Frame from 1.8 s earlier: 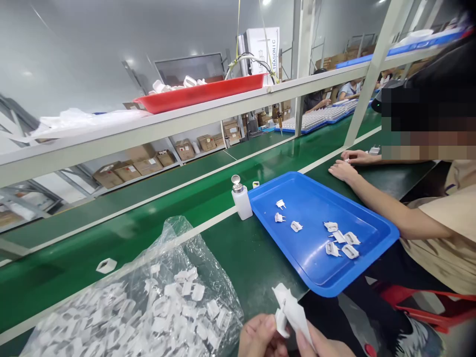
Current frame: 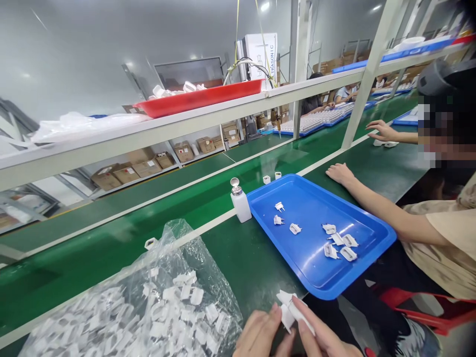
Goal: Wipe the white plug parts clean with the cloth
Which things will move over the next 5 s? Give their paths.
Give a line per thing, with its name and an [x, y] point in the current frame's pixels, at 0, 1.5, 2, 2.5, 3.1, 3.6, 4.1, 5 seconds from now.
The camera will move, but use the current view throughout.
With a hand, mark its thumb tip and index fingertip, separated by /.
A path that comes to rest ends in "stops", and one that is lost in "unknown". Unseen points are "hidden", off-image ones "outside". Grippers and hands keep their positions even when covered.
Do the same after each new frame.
white wiping cloth: hidden hidden hidden [295, 308] [268, 306] [262, 305] [288, 290] [282, 299]
white plug part: hidden hidden hidden [275, 328] [259, 313] [258, 313] [261, 318] [265, 314]

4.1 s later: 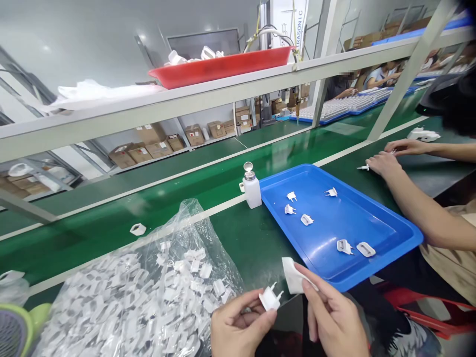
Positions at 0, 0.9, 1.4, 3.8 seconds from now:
white wiping cloth: [296, 276] [292, 284] hidden [271, 188]
white plug part: [270, 298] [275, 295] [329, 247] [355, 241]
white dispenser bottle with metal cap: [252, 189] [252, 189] [252, 189] [242, 175]
left hand: [275, 309]/[265, 292] [270, 288]/[274, 294] [330, 257]/[331, 249] [250, 177]/[252, 166]
right hand: [301, 282]/[295, 268] [299, 295]/[287, 278] unknown

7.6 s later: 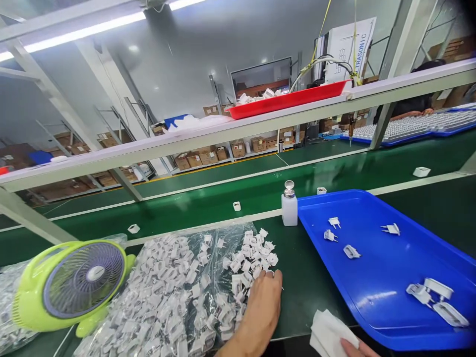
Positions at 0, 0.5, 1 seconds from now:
left hand: [273, 291]/[284, 283] [283, 285]/[295, 284] [309, 305]/[317, 290]

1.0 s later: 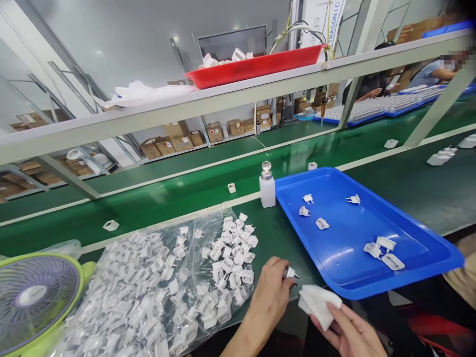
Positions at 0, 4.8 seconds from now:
white wiping cloth: [318, 302] outside
white plug part: [290, 272] outside
left hand: [286, 281]/[293, 266] outside
right hand: [329, 301]/[316, 298] outside/[351, 356]

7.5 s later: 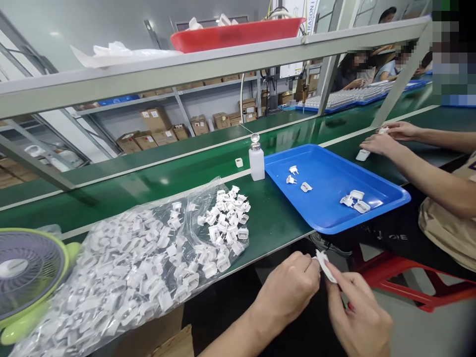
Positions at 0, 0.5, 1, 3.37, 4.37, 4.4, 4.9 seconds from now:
white wiping cloth: [326, 266] [336, 267] [356, 277] [346, 198] hidden hidden hidden
white plug part: [316, 261] [319, 264] [332, 275] [308, 211] [328, 208] stops
left hand: [315, 273]/[316, 273] [330, 287]/[335, 271] [338, 311]/[350, 291] [307, 209]/[309, 201] [277, 219]/[280, 208] [266, 219]/[270, 208] [239, 221]/[252, 216]
right hand: [333, 279]/[324, 262] [331, 269]/[327, 260] [357, 285]/[360, 276] [351, 193]/[349, 197] unknown

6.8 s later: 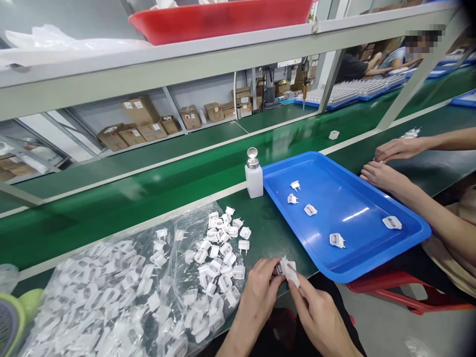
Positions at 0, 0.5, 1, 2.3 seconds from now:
white wiping cloth: [291, 272] [315, 276] [369, 289] [311, 249]
white plug part: [280, 268] [303, 277] [361, 298] [301, 253]
left hand: [280, 275]/[285, 261] [317, 295]/[306, 276] [394, 332]/[365, 293] [310, 263]/[295, 249]
right hand: [292, 284]/[285, 267] [325, 294]/[319, 278] [374, 285]/[359, 274] [316, 261]/[319, 271]

